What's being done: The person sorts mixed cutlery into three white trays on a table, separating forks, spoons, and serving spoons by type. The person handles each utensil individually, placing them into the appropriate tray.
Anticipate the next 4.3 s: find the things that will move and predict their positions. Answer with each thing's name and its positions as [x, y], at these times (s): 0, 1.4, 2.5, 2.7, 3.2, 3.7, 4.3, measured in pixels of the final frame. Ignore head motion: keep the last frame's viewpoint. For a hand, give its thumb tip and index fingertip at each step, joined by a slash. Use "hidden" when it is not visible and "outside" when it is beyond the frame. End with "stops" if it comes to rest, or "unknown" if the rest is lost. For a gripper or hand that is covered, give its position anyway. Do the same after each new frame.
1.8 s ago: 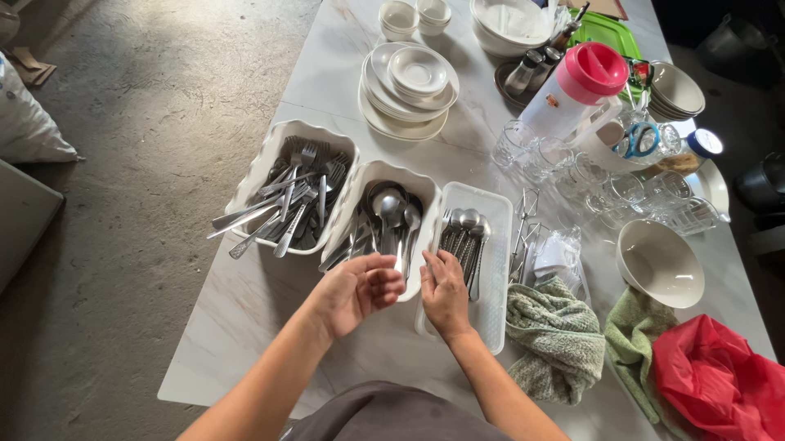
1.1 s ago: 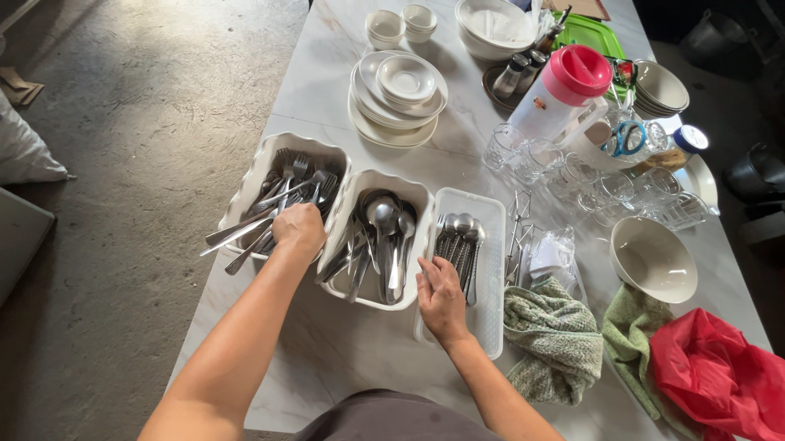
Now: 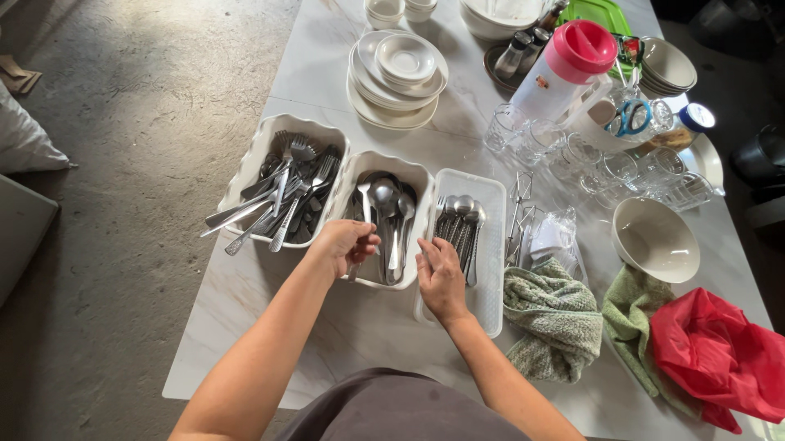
shiny steel fork: hidden hidden [374, 222] [365, 209] [350, 218] stops
steel dinner fork: [283, 180] [283, 180] [283, 180] [283, 180] [283, 180] [287, 177] [289, 157]
left hand: [368, 224]/[372, 229] [340, 248]/[340, 250] [366, 229]/[360, 225] [369, 229]/[361, 219] [340, 227]/[335, 225] [273, 188]/[268, 188] [262, 188]/[256, 188]
right hand: [419, 257]/[421, 241] [374, 249]/[380, 249] [374, 232]/[374, 232] [369, 232]/[368, 229] [358, 239]/[351, 233] [385, 257]/[380, 249] [381, 261]/[377, 254]

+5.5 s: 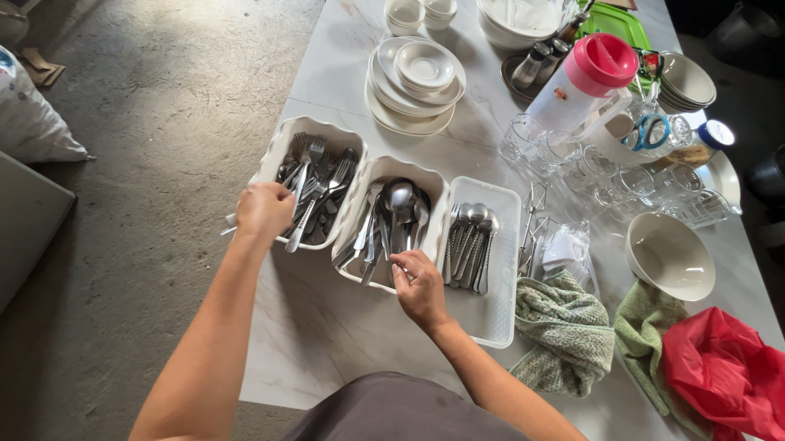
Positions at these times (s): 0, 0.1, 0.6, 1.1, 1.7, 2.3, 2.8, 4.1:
steel dinner fork: [303, 175] [302, 176] [301, 175] [320, 181] [387, 214] [374, 218] [374, 218] hidden
plain-handled steel fork: [261, 212] [261, 212] [261, 212] [261, 212] [261, 212] [261, 212] [329, 229] hidden
left hand: [293, 201]/[294, 201] [286, 203]/[280, 204] [285, 212]/[283, 212] [307, 209]/[310, 213] [377, 240]/[379, 244] [282, 235]/[268, 250] [329, 240]/[330, 251] [436, 324]/[429, 278]
right hand: [397, 266]/[393, 259] [396, 267]/[392, 259] [396, 265]/[393, 258] [398, 264]/[395, 257] [400, 264]/[397, 257] [399, 266]/[395, 259] [398, 268]/[395, 259] [442, 284]/[443, 270]

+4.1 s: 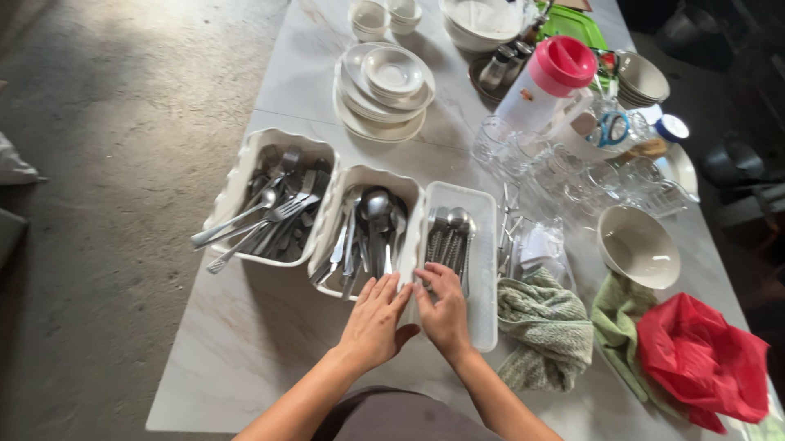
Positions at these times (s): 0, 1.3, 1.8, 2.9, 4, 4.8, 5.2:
steel fork with patterned handle: [249, 239] [241, 232] [254, 222] hidden hidden hidden hidden
long steel fork: [249, 228] [249, 228] hidden [228, 247] [345, 219] hidden hidden
steel tablespoon: [237, 219] [237, 219] [237, 219] [237, 219] [237, 219] [242, 210] [275, 200]
left hand: [414, 329]/[405, 283] [199, 244]/[195, 246] [250, 216]/[255, 218] [225, 259]/[224, 257] [343, 227]/[345, 240] [233, 216]/[223, 216] [286, 226]/[285, 223]
right hand: [419, 288]/[419, 274] [372, 295]/[372, 279] [374, 295]/[372, 282] [377, 292]/[376, 280] [377, 294]/[377, 282] [374, 290]/[374, 279] [378, 288]/[377, 275]

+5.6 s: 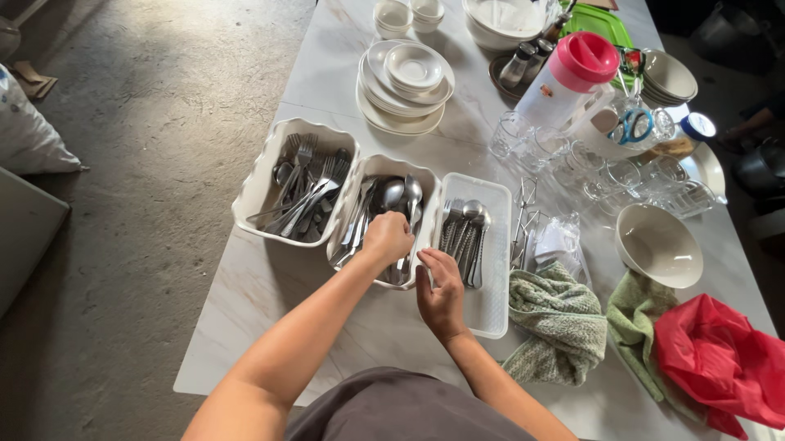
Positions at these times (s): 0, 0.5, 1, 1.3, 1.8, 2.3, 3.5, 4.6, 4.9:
steel tablespoon: [410, 213] [405, 227] [402, 230] [402, 230] hidden hidden hidden hidden hidden
broad steel fork: hidden hidden [294, 170] [293, 172] [290, 142] [377, 205] [365, 221] hidden hidden
round steel serving spoon: hidden hidden hidden hidden hidden hidden hidden [442, 202] [424, 215]
left hand: [411, 234]/[406, 232] [402, 224]/[401, 217] [284, 193]/[284, 192] [297, 196]/[288, 198] [286, 173]/[284, 176] [375, 210]/[378, 218] [369, 273]/[370, 272] [385, 266]/[374, 260] [386, 265]/[374, 264]
right hand: [419, 267]/[420, 254] [418, 268]/[417, 256] [417, 267]/[414, 257] [416, 267]/[414, 258] [417, 268]/[416, 259] [417, 268]/[415, 259] [386, 248]/[379, 238] [472, 223]/[472, 218] [443, 229]/[443, 226]

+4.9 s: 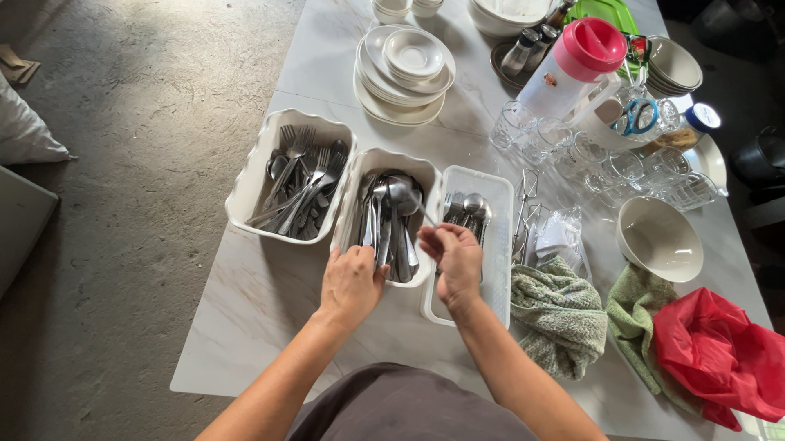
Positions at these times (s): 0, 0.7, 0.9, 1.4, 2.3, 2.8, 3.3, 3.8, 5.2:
round steel serving spoon: [422, 214] [401, 223] [403, 222] [403, 222] [403, 222] [403, 222] [403, 222] [403, 222] hidden
slim steel fork: hidden [306, 185] [308, 182] [298, 191] [363, 203] [363, 217] hidden hidden hidden
left hand: [384, 266]/[371, 265] [297, 207]/[294, 209] [301, 201]/[292, 198] [292, 204]/[291, 201] [365, 203]/[355, 208] [292, 199]/[284, 200] [294, 211]/[288, 210] stops
right hand: [442, 229]/[441, 225] [408, 253]/[405, 234] [409, 258]/[407, 242] [407, 260]/[406, 246] [409, 260]/[406, 246] [407, 262]/[404, 247] [406, 261]/[404, 249] [407, 261]/[404, 248] [389, 280]/[392, 270]

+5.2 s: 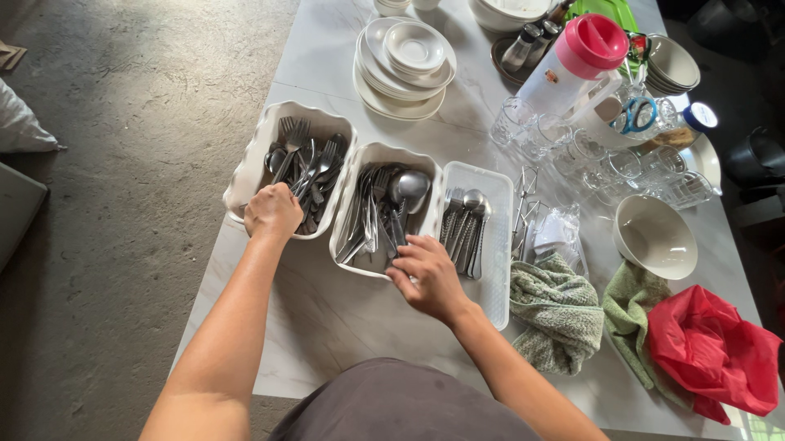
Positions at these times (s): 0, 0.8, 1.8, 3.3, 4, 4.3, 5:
dark steel fork: [303, 179] [300, 176] [373, 204] stops
bright steel fork: [313, 184] [313, 184] [313, 184] [313, 184] [313, 184] [306, 185] [328, 166]
left hand: [294, 199]/[286, 202] [293, 198]/[286, 200] [365, 223]/[368, 218] [379, 216]/[363, 211] [366, 201]/[364, 203] [303, 198]/[294, 195] [320, 187]/[319, 191]
right hand: [393, 275]/[396, 265] [382, 242]/[379, 233] [401, 250]/[405, 239] stops

